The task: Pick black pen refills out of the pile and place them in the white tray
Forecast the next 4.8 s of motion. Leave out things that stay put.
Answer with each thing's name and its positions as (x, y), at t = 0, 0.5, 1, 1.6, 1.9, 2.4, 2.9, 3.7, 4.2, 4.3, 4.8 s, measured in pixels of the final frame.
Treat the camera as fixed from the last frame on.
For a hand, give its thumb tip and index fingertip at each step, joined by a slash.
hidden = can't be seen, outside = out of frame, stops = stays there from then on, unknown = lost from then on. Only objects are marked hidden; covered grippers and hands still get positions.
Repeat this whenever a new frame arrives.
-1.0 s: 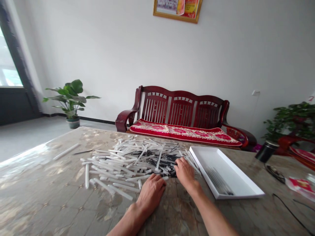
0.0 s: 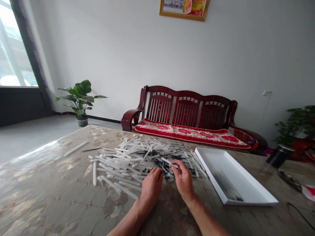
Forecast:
translucent white pen barrel: (169, 163) (163, 168) (164, 168) hidden hidden hidden hidden hidden hidden hidden hidden
left hand: (162, 173)/(166, 173) (157, 163)/(161, 166) (160, 172)/(164, 168) (156, 169)/(160, 165) (154, 167)/(158, 164) (155, 169)/(160, 165) (161, 174)/(167, 171) (164, 175)/(168, 172) stops
right hand: (173, 166)/(170, 164) (176, 169)/(173, 168) (176, 176)/(173, 174) (189, 168)/(185, 167) (192, 166)/(189, 165) (191, 167)/(187, 166) (178, 172)/(173, 171) (186, 179)/(184, 180) (179, 169)/(179, 170) (178, 169)/(178, 170) (176, 170)/(176, 172)

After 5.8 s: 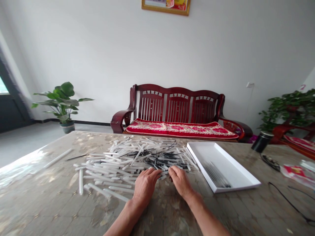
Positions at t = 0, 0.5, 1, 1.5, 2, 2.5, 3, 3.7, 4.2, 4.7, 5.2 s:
translucent white pen barrel: hidden hidden hidden (146, 162) (146, 164) (152, 167) (155, 165) (200, 154) (219, 167) hidden hidden
left hand: (159, 174)/(162, 173) (159, 175)/(162, 173) (159, 175)/(162, 174) (148, 163)/(149, 163) (149, 163)/(146, 164) (153, 165)/(150, 166) (152, 164)/(149, 166) (164, 176)/(161, 175) (163, 176)/(160, 176) (157, 171)/(155, 171) (155, 173)/(155, 172)
right hand: (169, 168)/(170, 177) (170, 167)/(169, 176) (167, 168)/(169, 178) (166, 179)/(162, 178) (169, 170)/(166, 169) (167, 170)/(165, 170) (167, 165)/(165, 165) (201, 148)/(199, 152) (216, 161)/(216, 163) (216, 165)/(216, 167) (179, 163)/(176, 163)

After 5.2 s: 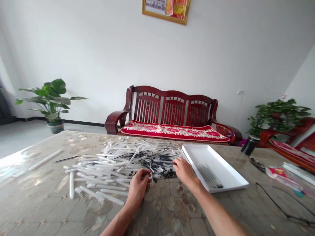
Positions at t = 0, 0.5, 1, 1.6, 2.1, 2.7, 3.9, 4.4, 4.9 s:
translucent white pen barrel: hidden hidden (159, 171) (145, 173) (143, 171) (143, 170) (142, 169) (144, 171) (137, 167)
thin black pen refill: hidden hidden hidden (177, 183) (164, 173) (162, 173) hidden hidden hidden
left hand: (150, 175)/(150, 173) (150, 177)/(152, 174) (157, 174)/(156, 172) (153, 169)/(150, 171) (147, 169)/(146, 171) (149, 168)/(147, 170) (145, 168)/(144, 169) (148, 171)/(146, 170) (140, 166)/(138, 166)
right hand: (174, 165)/(171, 165) (171, 166)/(170, 163) (165, 171)/(161, 171) (184, 181)/(181, 182) (171, 173)/(168, 175) (171, 173)/(167, 175) (160, 181)/(156, 182) (165, 171)/(161, 170) (161, 180)/(154, 178)

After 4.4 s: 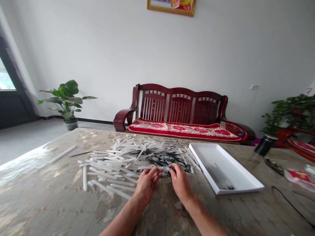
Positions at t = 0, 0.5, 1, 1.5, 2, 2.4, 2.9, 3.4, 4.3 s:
translucent white pen barrel: (152, 168) (144, 164) (146, 165) (153, 167) (155, 168) (155, 168) (155, 168) (157, 169) (180, 178)
left hand: (155, 168)/(153, 167) (147, 163)/(145, 163) (150, 164)/(148, 164) (157, 167)/(154, 166) (157, 167)/(154, 167) (159, 168)/(156, 167) (161, 168)/(157, 168) stops
right hand: (172, 169)/(168, 168) (168, 178)/(161, 175) (166, 176)/(160, 178) (168, 169)/(168, 167) (170, 167)/(169, 166) (168, 169)/(168, 166) (167, 169)/(166, 168) (169, 167)/(167, 172) (191, 179)/(185, 177)

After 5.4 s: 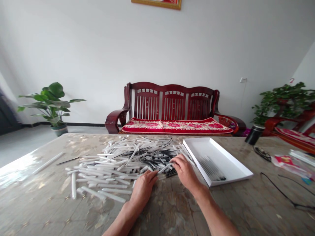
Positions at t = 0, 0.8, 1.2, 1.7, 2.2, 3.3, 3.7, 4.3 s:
translucent white pen barrel: (165, 168) (163, 163) (165, 163) (175, 154) hidden hidden hidden hidden
left hand: (156, 177)/(161, 176) (156, 173)/(160, 172) (160, 176)/(163, 178) (155, 167)/(158, 171) (158, 172)/(159, 173) (152, 172)/(156, 172) stops
right hand: (174, 164)/(169, 164) (168, 165)/(166, 160) (161, 168)/(161, 169) (175, 151)/(176, 153) unknown

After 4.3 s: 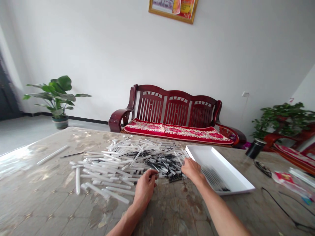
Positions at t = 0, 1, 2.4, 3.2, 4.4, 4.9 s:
translucent white pen barrel: hidden (157, 176) (146, 168) (156, 172) stops
left hand: (154, 176)/(159, 174) (160, 170)/(160, 173) (147, 167)/(146, 167) (159, 171)/(156, 172) stops
right hand: (185, 165)/(184, 164) (174, 173)/(171, 174) (180, 171)/(178, 173) (173, 176)/(167, 173) (169, 175)/(168, 173) (168, 175)/(167, 171)

